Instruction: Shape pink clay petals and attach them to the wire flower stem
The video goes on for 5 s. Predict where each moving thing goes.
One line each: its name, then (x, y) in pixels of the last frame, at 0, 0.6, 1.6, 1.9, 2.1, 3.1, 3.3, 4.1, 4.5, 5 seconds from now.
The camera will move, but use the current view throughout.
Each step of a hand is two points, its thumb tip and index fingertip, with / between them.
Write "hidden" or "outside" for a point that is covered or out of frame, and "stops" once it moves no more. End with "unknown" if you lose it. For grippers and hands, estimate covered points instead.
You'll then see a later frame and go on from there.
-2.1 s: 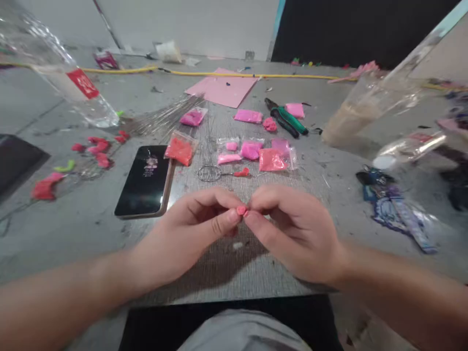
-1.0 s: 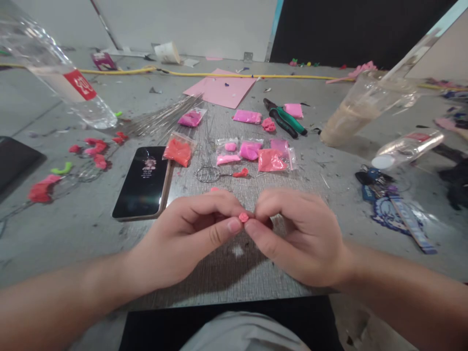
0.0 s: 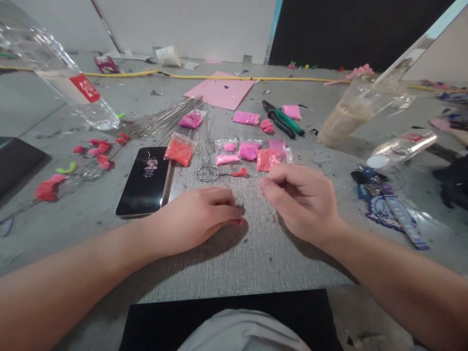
lump of pink clay: (217, 191) (217, 193) (227, 201) (225, 198) stops
left hand: (234, 217)/(242, 223) (217, 205)/(226, 191) (238, 202)/(239, 202) (231, 205)/(232, 201) (227, 200)/(230, 198) (241, 219)/(240, 231) (240, 216)/(239, 229) (235, 220)/(234, 231) (215, 205)/(239, 215) (225, 207)/(242, 218)
right hand: (262, 181)/(274, 202) (258, 187)/(274, 206) (248, 203)/(249, 206) (252, 187)/(256, 197) (247, 190)/(248, 192) (242, 230)/(232, 223) (243, 224)/(232, 219) (240, 238)/(244, 212) (249, 223)/(254, 200) (247, 219)/(253, 197)

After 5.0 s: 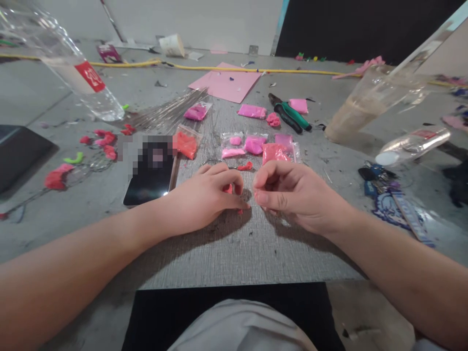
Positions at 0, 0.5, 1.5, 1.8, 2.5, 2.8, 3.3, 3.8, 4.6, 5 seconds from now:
small pink clay rose: (241, 210) (242, 210) (246, 200) (249, 203) (250, 202) (250, 205) (251, 212) (248, 219) (242, 216) (242, 216)
left hand: (229, 200)/(246, 210) (236, 204)/(241, 210) (249, 203)/(251, 209) (250, 206)/(250, 212) (251, 206)/(252, 215) (251, 208)/(256, 216) (252, 221)/(267, 225) (251, 221)/(266, 233) (234, 208)/(243, 204) (229, 193)/(228, 189)
right hand: (255, 209)/(260, 188) (255, 200)/(261, 185) (262, 209)/(258, 204) (255, 209)/(254, 205) (254, 209)/(257, 207) (254, 212)/(259, 209) (251, 219)/(261, 210) (245, 233)/(259, 217) (267, 178)/(268, 180) (263, 178)/(262, 180)

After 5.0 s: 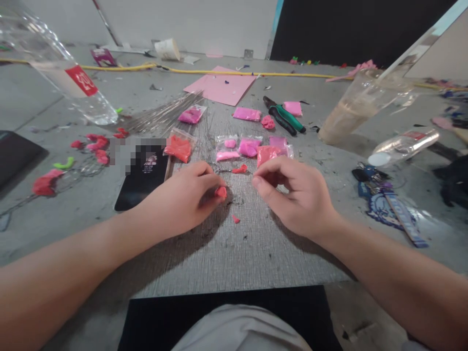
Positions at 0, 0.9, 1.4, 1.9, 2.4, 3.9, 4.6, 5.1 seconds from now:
lump of pink clay: (222, 192) (231, 200) (223, 192) (217, 192) (221, 187) stops
left hand: (224, 197)/(222, 193) (244, 200)/(244, 204) (230, 197)/(229, 192) (231, 196)/(230, 201) (237, 208)/(232, 221) (223, 220)/(240, 219) (237, 213)/(244, 218) (241, 216)/(243, 219)
right hand: (256, 182)/(255, 184) (244, 206)/(241, 210) (254, 181)/(256, 192) (239, 206)/(239, 204) (244, 216)/(224, 211) (238, 198)/(248, 194) (268, 169)/(266, 188) (251, 228)/(259, 244)

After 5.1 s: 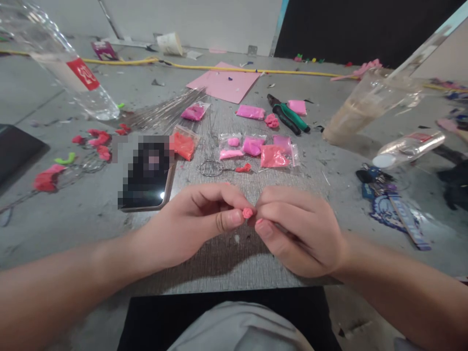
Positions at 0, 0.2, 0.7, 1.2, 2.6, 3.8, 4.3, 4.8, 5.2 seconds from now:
lump of pink clay: (228, 187) (228, 187) (228, 187) (228, 187) hidden (236, 191) (239, 200) (229, 192) (228, 189)
left hand: (248, 216)/(251, 220) (250, 216)/(250, 220) (248, 214)/(249, 213) (252, 219)/(256, 224) (250, 220)/(256, 234) (243, 197)/(237, 194) (247, 208)/(243, 204) (237, 197)/(233, 194) (233, 191)/(233, 179)
right hand: (259, 228)/(267, 245) (253, 224)/(263, 241) (252, 219)/(260, 238) (251, 221)/(270, 244) (258, 240)/(272, 241) (246, 196)/(248, 201) (246, 204)/(247, 209) (250, 187)/(249, 191) (243, 202)/(241, 205)

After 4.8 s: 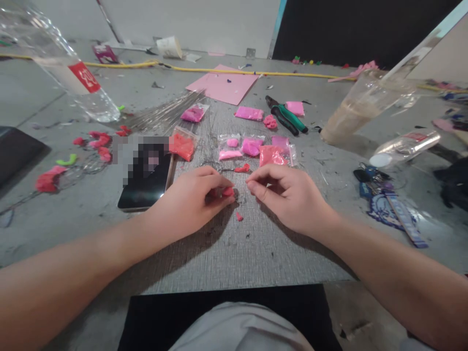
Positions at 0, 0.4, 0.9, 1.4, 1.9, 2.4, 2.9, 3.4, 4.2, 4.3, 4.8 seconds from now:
left hand: (235, 196)/(232, 193) (232, 190)/(232, 179) (241, 209)/(243, 215) (238, 213)/(242, 224) (235, 210)/(236, 220) (243, 201)/(238, 213) (244, 206)/(240, 220) (244, 202)/(240, 215) (235, 216)/(239, 223) (237, 212)/(237, 219) (241, 200)/(238, 213)
right hand: (248, 186)/(248, 190) (242, 201)/(240, 204) (247, 220)/(233, 213) (243, 214)/(236, 215) (238, 218)/(247, 206) (257, 196)/(256, 202) (257, 211)/(253, 224) (254, 206)/(256, 219) (247, 214)/(252, 218) (247, 210)/(245, 212) (249, 209)/(251, 212)

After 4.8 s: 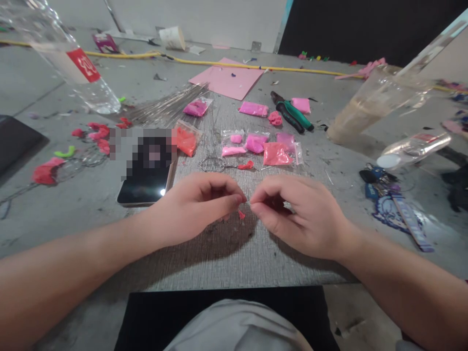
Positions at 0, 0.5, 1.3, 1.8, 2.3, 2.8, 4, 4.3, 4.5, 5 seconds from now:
small pink clay rose: (242, 215) (242, 215) (242, 215) (242, 216) (242, 216) (242, 216) (250, 203) (249, 197) (250, 198) (252, 202)
left hand: (246, 198)/(241, 211) (246, 204)/(244, 217) (247, 205)/(242, 220) (241, 210)/(243, 224) (240, 210)/(241, 217) (236, 217)/(247, 218) (253, 207)/(258, 206) (249, 203)/(256, 201) (252, 204)/(261, 201) (249, 210)/(261, 206)
right hand: (254, 207)/(255, 211) (246, 213)/(253, 214) (254, 208)/(238, 205) (251, 210)/(241, 209) (251, 212)/(256, 202) (256, 205)/(261, 199) (264, 211)/(259, 229) (258, 208)/(258, 230) stops

